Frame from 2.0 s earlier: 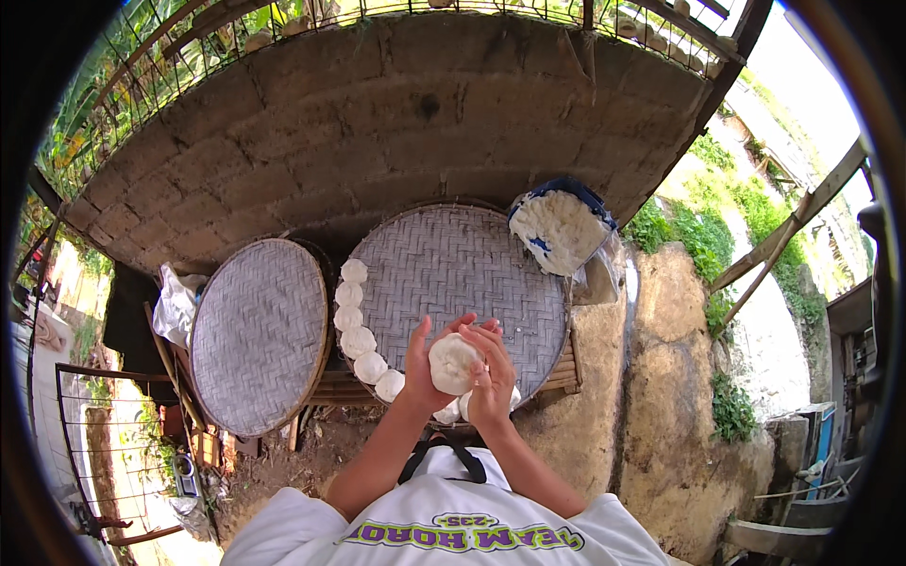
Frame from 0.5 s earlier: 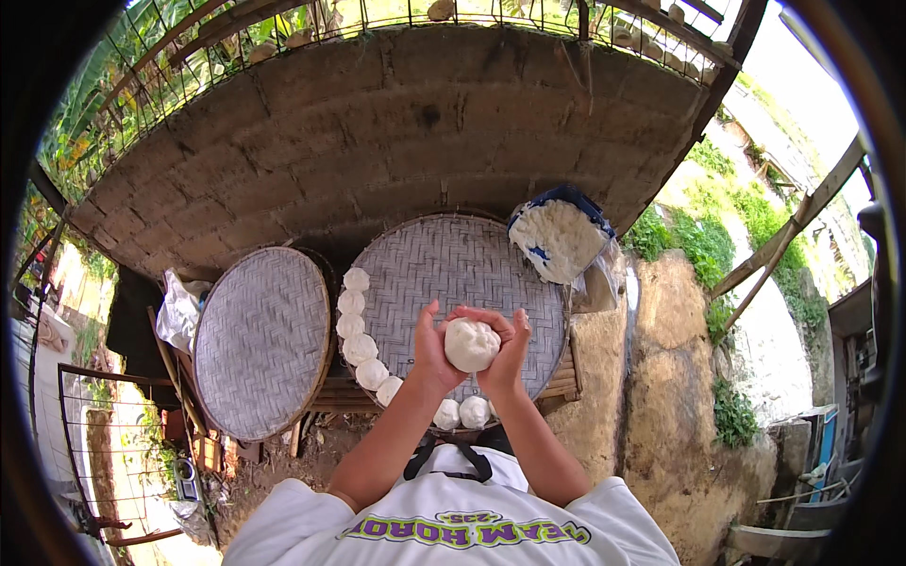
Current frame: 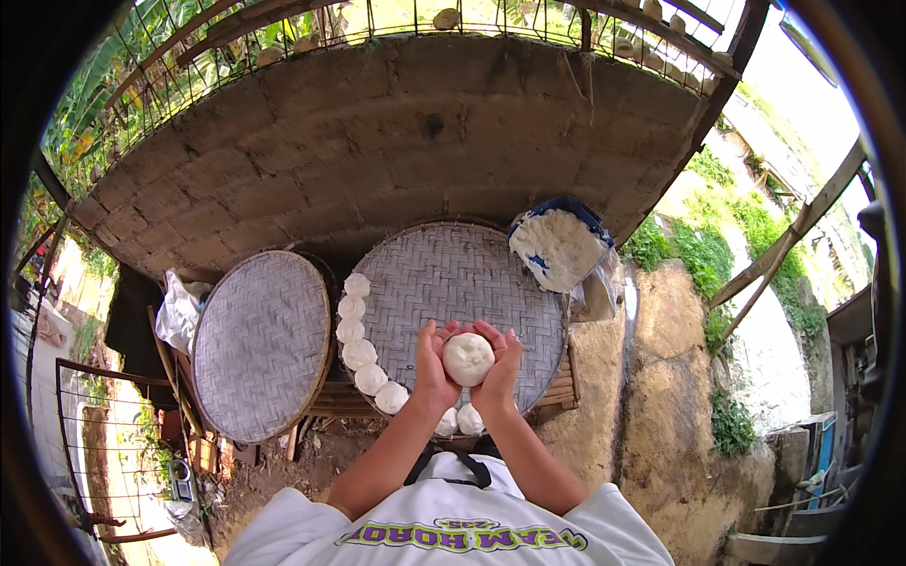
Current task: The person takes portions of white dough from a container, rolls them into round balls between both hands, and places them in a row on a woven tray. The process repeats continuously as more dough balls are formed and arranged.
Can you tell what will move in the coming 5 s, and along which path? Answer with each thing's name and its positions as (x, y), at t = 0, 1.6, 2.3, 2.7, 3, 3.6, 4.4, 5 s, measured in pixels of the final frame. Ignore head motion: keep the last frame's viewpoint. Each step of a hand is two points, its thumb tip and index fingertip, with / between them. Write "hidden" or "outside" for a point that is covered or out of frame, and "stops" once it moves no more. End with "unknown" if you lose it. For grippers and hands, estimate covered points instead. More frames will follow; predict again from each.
white dough ball: (467, 358) (454, 363) (456, 360) (450, 377) (481, 360) (456, 368) (459, 360) (474, 353)
left hand: (427, 320)/(456, 323) (426, 322)/(467, 316) (420, 321)/(472, 317) (448, 320)/(482, 332) (421, 329)/(459, 333) (434, 311)/(480, 314) (426, 311)/(471, 310) (436, 310)/(470, 314)
right hand: (509, 335)/(473, 326) (479, 353)/(455, 332) (502, 350)/(469, 321) (485, 373)/(461, 341) (524, 346)/(487, 328) (487, 356)/(470, 322) (505, 336)/(485, 311) (516, 332)/(472, 318)

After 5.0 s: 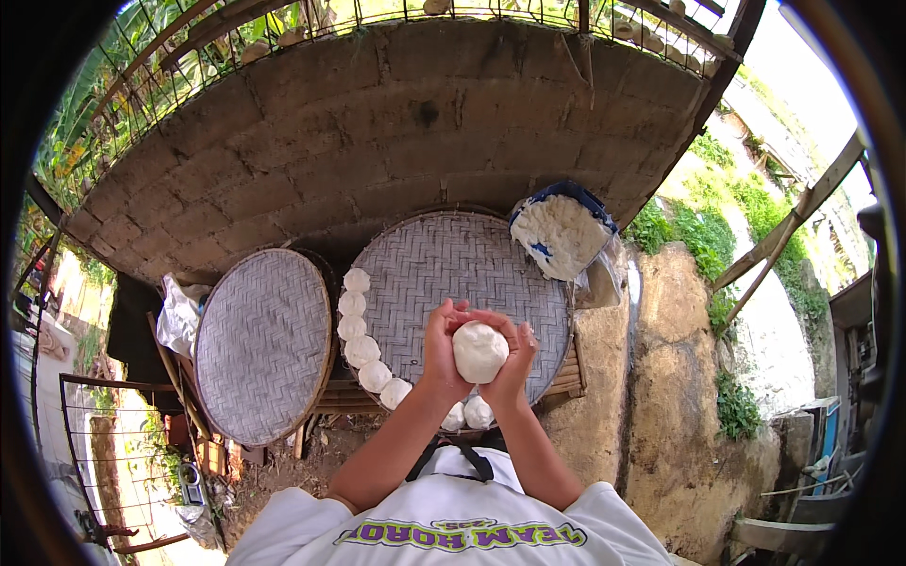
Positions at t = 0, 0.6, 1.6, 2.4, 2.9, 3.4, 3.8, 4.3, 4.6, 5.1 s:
white dough ball: (480, 351) (471, 340) (454, 369) (458, 366) (460, 366) (441, 374) (442, 375) (456, 355) (451, 357) (444, 366)
left hand: (439, 307)/(474, 309) (434, 306)/(470, 306) (430, 312)/(476, 319) (420, 324)/(465, 323) (431, 327)/(463, 323) (412, 331)/(461, 321) (414, 326)/(461, 322) (416, 305)/(464, 306) (408, 313)/(453, 305) (434, 317)/(485, 329)
right hand: (523, 329)/(476, 314) (511, 322)/(486, 306) (485, 358)/(474, 330) (503, 350)/(480, 324) (516, 355)/(487, 326) (481, 376)/(462, 326) (492, 374)/(458, 329) (503, 350)/(478, 317) (493, 324)/(460, 317) (424, 371)/(423, 343)

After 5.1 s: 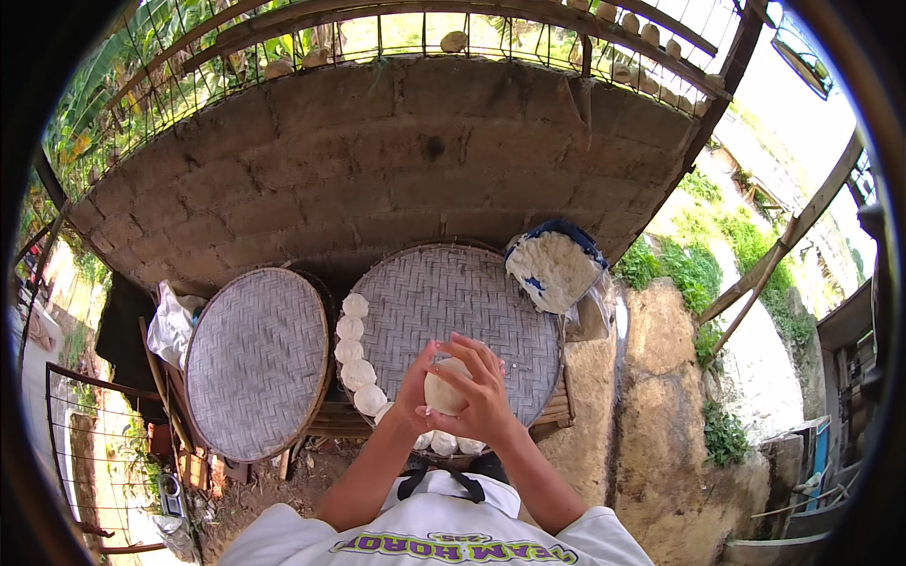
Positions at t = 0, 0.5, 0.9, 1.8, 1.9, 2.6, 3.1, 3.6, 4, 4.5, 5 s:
white dough ball: (447, 386) (450, 387) (451, 394) (498, 385) (504, 383) (502, 400) (393, 348) (371, 280) (374, 285) (365, 286) (361, 285)
left hand: (438, 341)/(486, 353) (435, 348)/(483, 357) (435, 346)/(479, 355) (454, 346)/(494, 349) (450, 350)/(484, 347) (462, 348)/(501, 349) (389, 332)/(407, 340) (382, 274)/(388, 279) (373, 281)/(377, 285) (368, 281)/(370, 284) (366, 282)/(368, 286)
right hand: (429, 391)/(430, 363) (431, 394)/(435, 365) (448, 383)/(446, 363) (504, 371)/(479, 359) (515, 353)/(485, 357) (496, 392)/(481, 367) (424, 337)/(418, 326) (393, 270)/(378, 274) (389, 277)/(382, 285) (376, 281)/(376, 287) (369, 277)/(375, 286)

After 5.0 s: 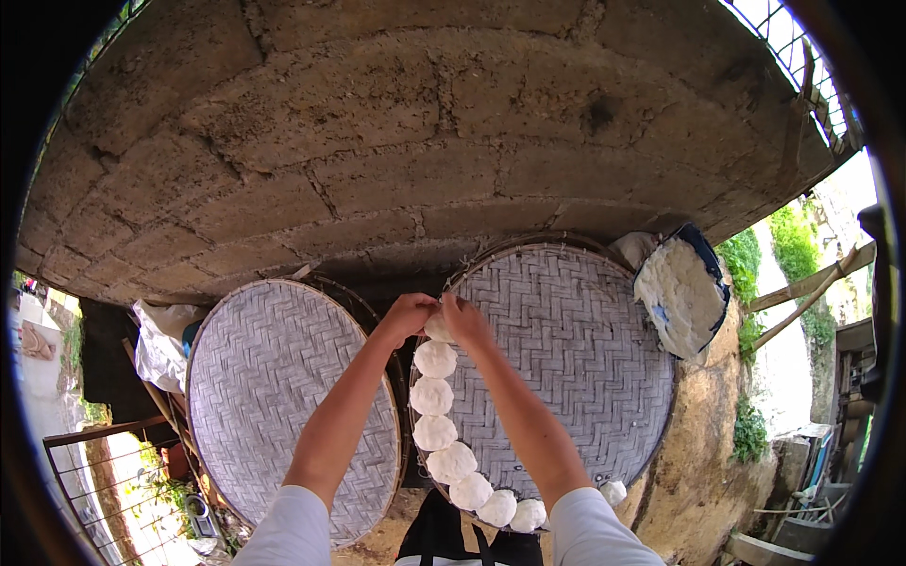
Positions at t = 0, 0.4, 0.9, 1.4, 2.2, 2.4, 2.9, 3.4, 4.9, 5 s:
left hand: (439, 304)/(439, 306) (433, 317)/(437, 307) (422, 324)/(424, 316) (422, 322)/(425, 315) (451, 319)/(444, 295) (466, 324)/(452, 298) (498, 367)/(490, 339) (550, 467)/(542, 460) (652, 311)/(648, 294) (647, 300)/(642, 285)
right hand: (446, 299)/(450, 305) (456, 303)/(454, 306) (429, 320)/(432, 310) (434, 314)/(438, 311) (494, 313)/(481, 303) (558, 362)/(537, 351) (677, 370)/(680, 358) (677, 301)/(675, 299) (659, 279)/(656, 279) (662, 285)/(658, 291)

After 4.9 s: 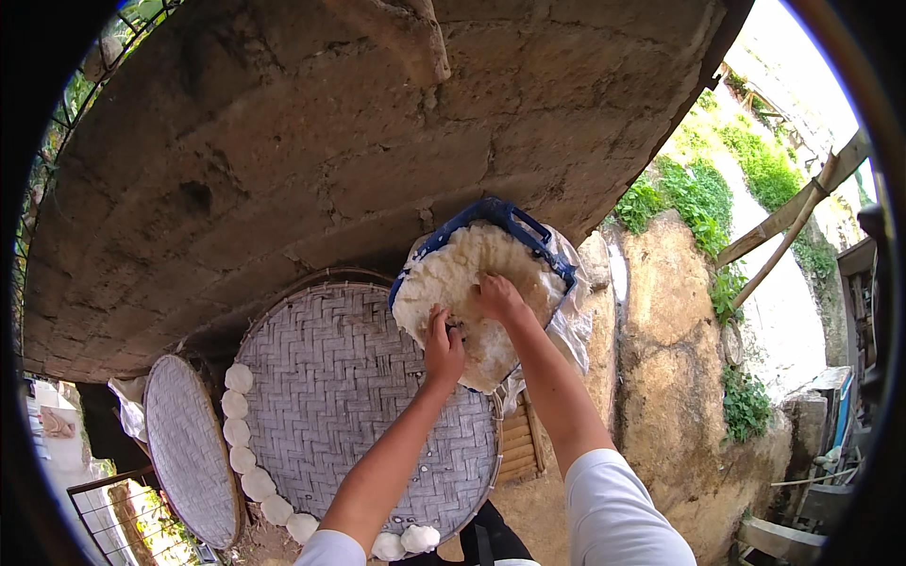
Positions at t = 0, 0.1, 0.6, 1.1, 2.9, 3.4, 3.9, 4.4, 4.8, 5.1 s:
white dough ball: hidden hidden (473, 293) (487, 288) (472, 301) (476, 312) (479, 312) (418, 415) (366, 485) (326, 530)
left hand: (454, 329)/(447, 308) (445, 317)/(439, 299) (465, 276)/(461, 278) (494, 272)/(485, 263) (446, 283)/(472, 273) (434, 281)/(467, 277) (431, 281)/(469, 281) (370, 387)/(409, 376) (314, 461)/(354, 451) (299, 492)/(339, 494)
right hand: (474, 282)/(480, 282) (478, 290)/(485, 295) (478, 280)/(478, 277) (507, 272)/(487, 276) (497, 271)/(495, 257) (495, 286)/(473, 279) (496, 300)/(481, 286) (451, 395)/(427, 374) (376, 467)/(356, 455) (315, 525)/(305, 504)

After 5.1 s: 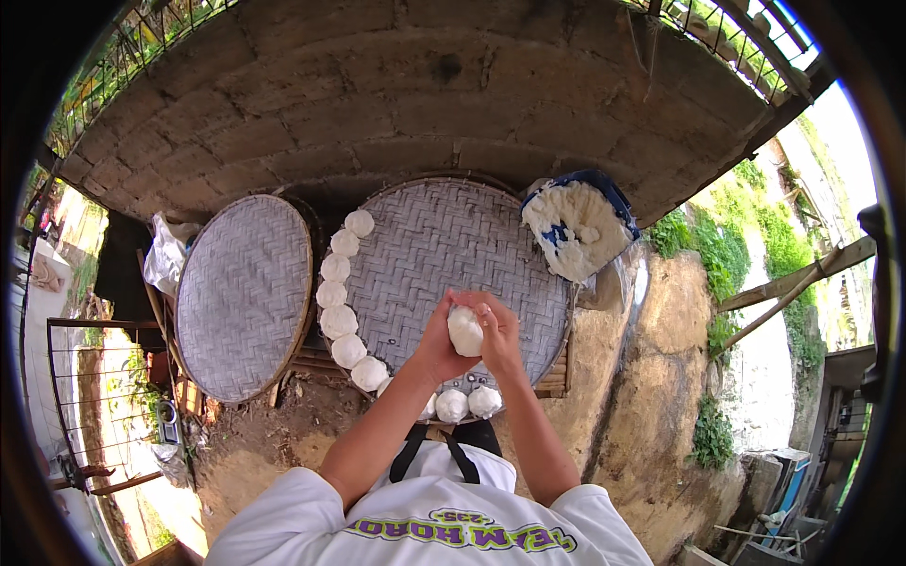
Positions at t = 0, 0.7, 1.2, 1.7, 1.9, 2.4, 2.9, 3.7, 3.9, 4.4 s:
white dough ball: (467, 330) (426, 355) (421, 357) (433, 356) (451, 347) (432, 353) (486, 346) (448, 350) (453, 336) (447, 351)
left hand: (448, 295)/(487, 302) (403, 310)/(451, 311) (409, 305)/(458, 311) (418, 309)/(464, 322) (406, 309)/(452, 312) (418, 305)/(456, 308) (411, 330)/(434, 324) (412, 322)/(453, 311) (415, 295)/(462, 298) (406, 294)/(448, 299)
right hand: (485, 305)/(467, 296) (472, 323)/(447, 313) (451, 332)/(440, 314) (458, 342)/(441, 320) (487, 333)/(462, 313) (481, 338)/(461, 314) (529, 332)/(504, 312) (498, 338)/(478, 313) (481, 324)/(455, 310) (487, 329)/(446, 320)

